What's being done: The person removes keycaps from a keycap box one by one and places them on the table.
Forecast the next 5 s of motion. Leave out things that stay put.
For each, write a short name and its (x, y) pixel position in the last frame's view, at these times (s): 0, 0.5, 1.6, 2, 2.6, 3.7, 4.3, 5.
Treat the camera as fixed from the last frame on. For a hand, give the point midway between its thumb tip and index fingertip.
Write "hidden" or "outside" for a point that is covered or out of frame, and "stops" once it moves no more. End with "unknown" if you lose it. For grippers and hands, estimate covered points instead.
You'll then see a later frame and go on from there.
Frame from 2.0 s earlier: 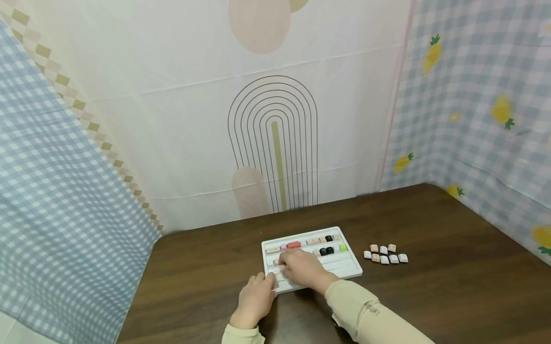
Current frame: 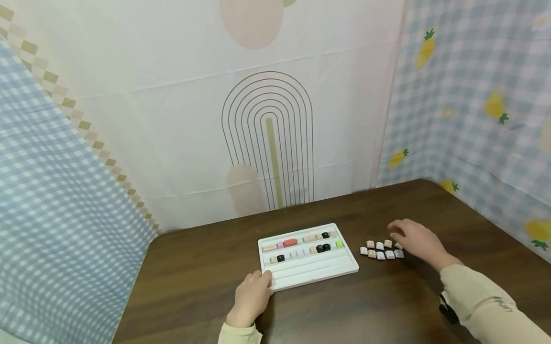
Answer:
white keycap: hidden hidden hidden (285, 249) (386, 223) (408, 253) stops
right hand: (390, 234) (314, 252) (272, 272) (287, 250) (383, 225) (396, 241) (343, 240) (339, 244)

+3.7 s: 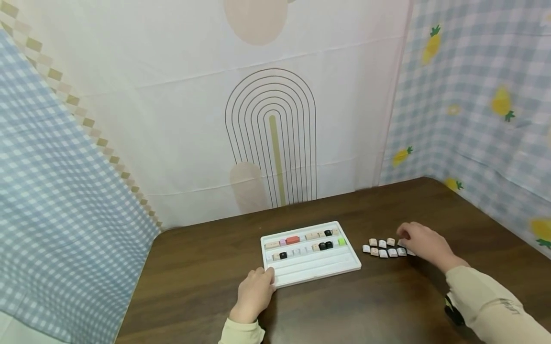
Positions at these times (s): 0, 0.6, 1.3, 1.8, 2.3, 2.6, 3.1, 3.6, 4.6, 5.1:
lime green keycap: (341, 242) (341, 242) (341, 241) (350, 235) (373, 229) (377, 234) stops
right hand: (398, 240) (345, 238) (341, 242) (351, 234) (372, 230) (376, 234) (375, 233) (365, 221) (336, 244) (337, 243)

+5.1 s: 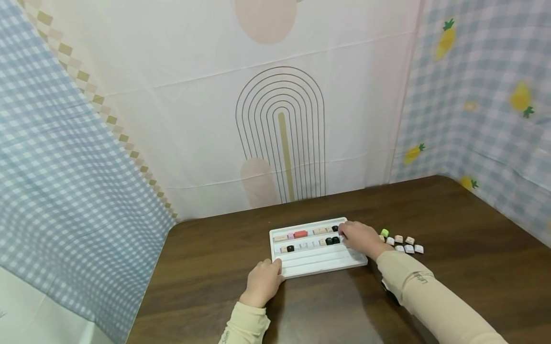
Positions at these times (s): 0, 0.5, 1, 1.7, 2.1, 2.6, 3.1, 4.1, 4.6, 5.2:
white keycap: (343, 238) (354, 225) (399, 218) (418, 237) stops
black keycap: (336, 240) (336, 240) (336, 240) (336, 240) (336, 240) (336, 240) (335, 238) (337, 233) (379, 216) (428, 240)
right hand: (344, 239) (356, 225) (399, 219) (419, 237) (401, 222) (353, 227) (336, 238) (338, 234) (381, 218) (428, 240)

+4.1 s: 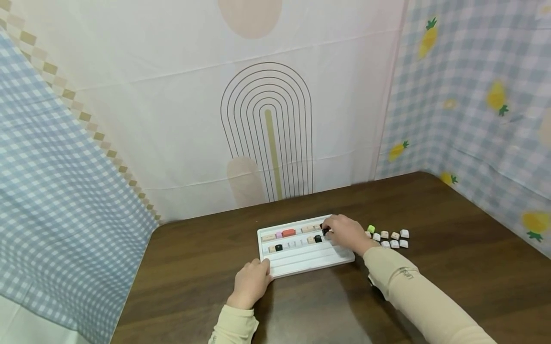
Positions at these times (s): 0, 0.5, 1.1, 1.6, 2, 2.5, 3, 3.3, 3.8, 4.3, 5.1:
black keycap: (325, 231) (367, 213) (413, 235) (413, 240) stops
black keycap: (318, 239) (318, 239) (318, 239) (318, 239) (318, 239) (318, 239) (317, 237) (317, 237) (322, 233) (359, 219) (366, 252)
right hand: (327, 231) (368, 215) (413, 235) (412, 237) (394, 225) (343, 229) (319, 236) (318, 238) (323, 234) (358, 221) (368, 252)

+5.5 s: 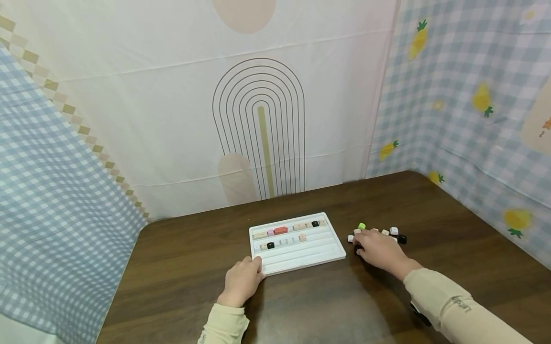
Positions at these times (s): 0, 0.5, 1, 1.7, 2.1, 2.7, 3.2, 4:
beige keycap: (302, 238) (302, 238) (302, 238) (302, 237) (304, 234) (339, 233) (364, 243) (368, 254)
right hand: (358, 248) (337, 228) (308, 236) (303, 236) (305, 234) (338, 233) (364, 245) (365, 248)

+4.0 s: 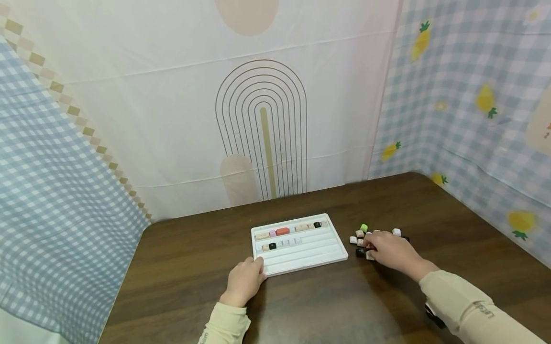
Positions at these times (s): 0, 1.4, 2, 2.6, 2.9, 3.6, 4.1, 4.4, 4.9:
white keycap: (298, 241) (296, 239) (299, 234) (359, 232) (378, 247) (379, 256) stops
right hand: (367, 249) (299, 240) (300, 234) (358, 234) (377, 248) (378, 255) (350, 234) (313, 235) (293, 241)

